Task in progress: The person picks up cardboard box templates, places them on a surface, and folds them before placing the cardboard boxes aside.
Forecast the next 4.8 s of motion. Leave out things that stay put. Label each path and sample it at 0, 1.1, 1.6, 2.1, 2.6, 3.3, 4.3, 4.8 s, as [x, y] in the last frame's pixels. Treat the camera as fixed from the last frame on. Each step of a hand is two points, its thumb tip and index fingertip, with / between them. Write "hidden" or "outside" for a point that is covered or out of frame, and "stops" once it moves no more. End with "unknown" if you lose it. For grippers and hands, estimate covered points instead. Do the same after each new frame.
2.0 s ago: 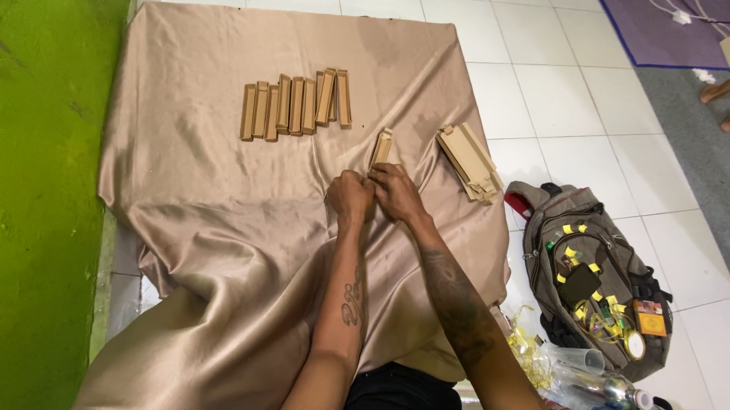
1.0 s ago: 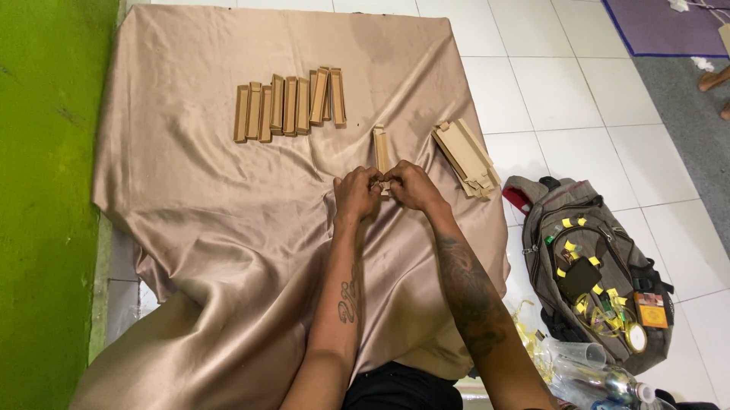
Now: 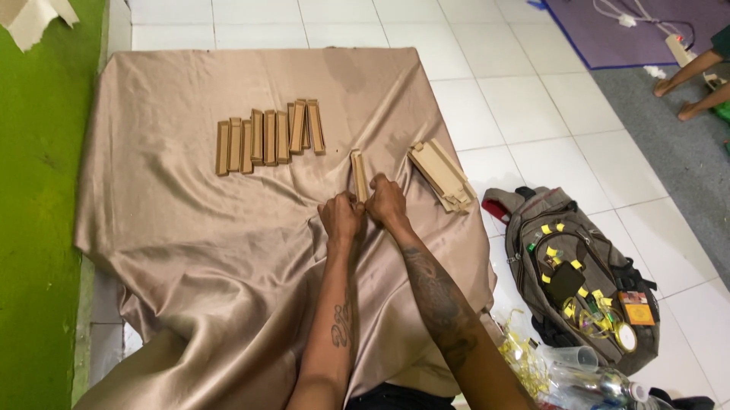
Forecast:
narrow folded cardboard box: [359, 180] [356, 177] [344, 183] [357, 193] [365, 200] [361, 194] [363, 190] [364, 188]
left hand: [358, 205]/[355, 202] [360, 203]/[351, 181] [359, 208]/[333, 179] [361, 210]/[354, 175] [356, 196]/[356, 192] [352, 199]/[352, 196] [363, 196]/[362, 191] [366, 202]/[366, 197]
right hand: [373, 200]/[374, 188] [367, 199]/[367, 197] [366, 199]/[361, 198] [367, 189]/[356, 185] [377, 191]/[377, 186] [370, 186]/[368, 189] [368, 187]/[363, 178] [369, 187]/[368, 179]

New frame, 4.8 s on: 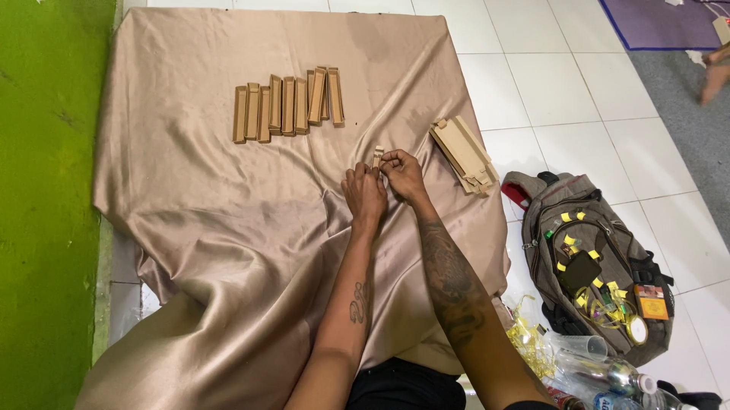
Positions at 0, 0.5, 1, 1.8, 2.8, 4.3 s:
left hand: [378, 181]/[378, 177] [376, 182]/[377, 177] [377, 183]/[377, 178] [374, 184]/[377, 177] [379, 187]/[374, 175] [365, 181]/[354, 153]
right hand: [381, 166]/[382, 157] [378, 168]/[377, 158] [381, 146]/[378, 146] [378, 157]/[373, 156] [378, 165]/[380, 164] [380, 179]/[369, 168]

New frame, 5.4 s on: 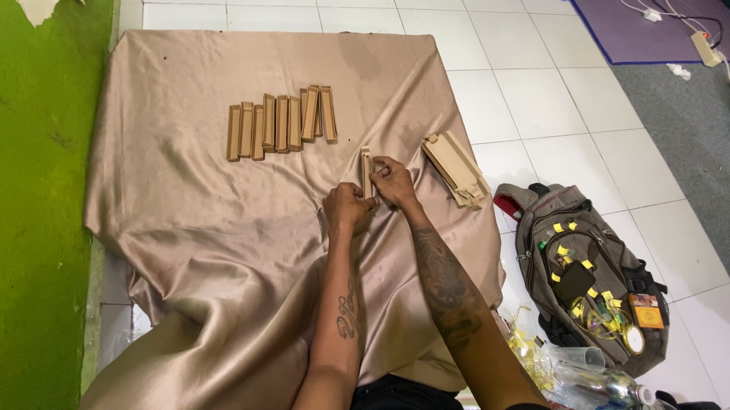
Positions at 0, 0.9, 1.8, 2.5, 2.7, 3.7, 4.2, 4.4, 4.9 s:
narrow folded cardboard box: [367, 177] [365, 205] [362, 205] [363, 204] [363, 205] [360, 201] [364, 205] [366, 191] [362, 183]
left hand: [374, 204]/[363, 199] [354, 186]/[356, 173] [355, 191]/[353, 179] [353, 190]/[349, 175] [353, 190]/[351, 175] [363, 190]/[351, 174] [360, 188]/[349, 170] [352, 187]/[351, 178] [352, 190]/[351, 183]
right hand: [371, 178]/[371, 161] [362, 184]/[355, 173] [359, 179]/[358, 177] [357, 173]/[354, 171] [356, 175]/[353, 171] [360, 173]/[356, 169] [361, 181]/[356, 165] [370, 215]/[372, 194] [376, 189]/[372, 181]

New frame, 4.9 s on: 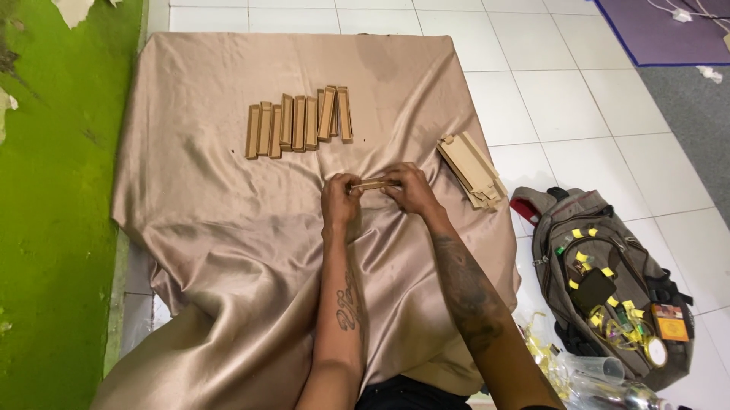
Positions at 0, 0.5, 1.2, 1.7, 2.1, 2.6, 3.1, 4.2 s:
narrow folded cardboard box: [372, 184] [376, 179] [373, 178] [372, 179] [371, 179] [367, 179] [370, 178] [365, 141]
left hand: [361, 191]/[361, 184] [353, 190]/[357, 185] [350, 192]/[355, 183] [347, 190]/[353, 186] [346, 188]/[351, 185] [344, 187]/[351, 183] [344, 186]/[351, 180] [403, 214]/[377, 172]
right hand: [385, 190]/[381, 182] [394, 180]/[394, 175] [399, 180]/[394, 177] [398, 180]/[396, 176] [400, 182]/[397, 174] [395, 180]/[392, 177] [395, 182]/[392, 179] [373, 162]/[374, 158]

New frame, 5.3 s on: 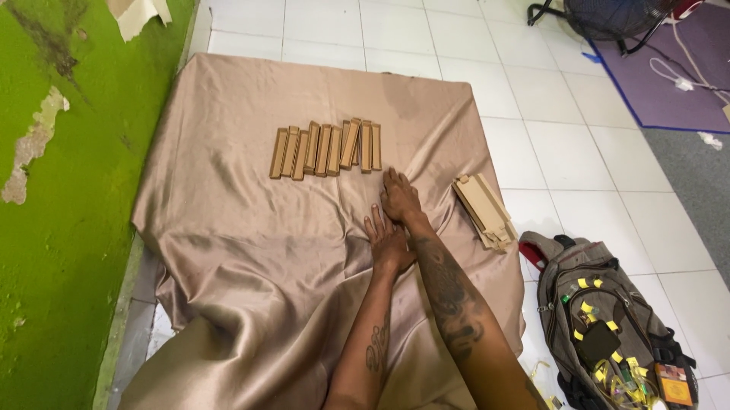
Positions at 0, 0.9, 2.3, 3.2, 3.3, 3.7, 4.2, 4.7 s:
flat cardboard box template: [484, 207] [477, 204] [399, 200] [395, 204] [398, 207] [392, 202] [405, 209] [399, 214]
left hand: [418, 253]/[399, 221] [421, 255]/[401, 209] [393, 199]/[388, 200] [364, 193]/[377, 206] [371, 199]/[371, 200] [358, 195]/[365, 199] [383, 201]/[384, 203] [365, 206]/[371, 211]
right hand: [383, 192]/[385, 173] [472, 216]/[470, 216] [400, 219]/[394, 211] [403, 206]/[451, 198] [407, 198]/[423, 196] [434, 198]/[425, 212] [432, 194]/[435, 206] [441, 197]/[428, 210]

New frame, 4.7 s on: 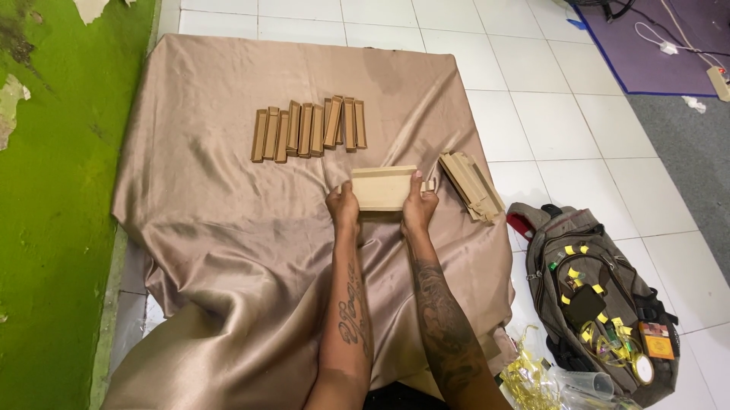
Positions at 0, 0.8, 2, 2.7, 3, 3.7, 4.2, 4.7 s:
flat cardboard box template: [382, 188] [385, 189] [376, 189] [371, 193] [367, 189] [364, 184] [359, 179] [357, 180]
left hand: [349, 182]/[355, 187] [353, 174]/[359, 184] [348, 171]/[344, 171] [373, 204]/[365, 179] [370, 179]/[356, 174] [338, 212]/[352, 192] [322, 199]/[318, 188] [337, 210]/[326, 187]
right hand: [422, 168]/[411, 182] [416, 168]/[408, 178] [406, 167]/[413, 167] [375, 202]/[371, 182] [381, 206]/[371, 180] [355, 209]/[369, 171] [371, 209]/[370, 189] [372, 202]/[370, 196]

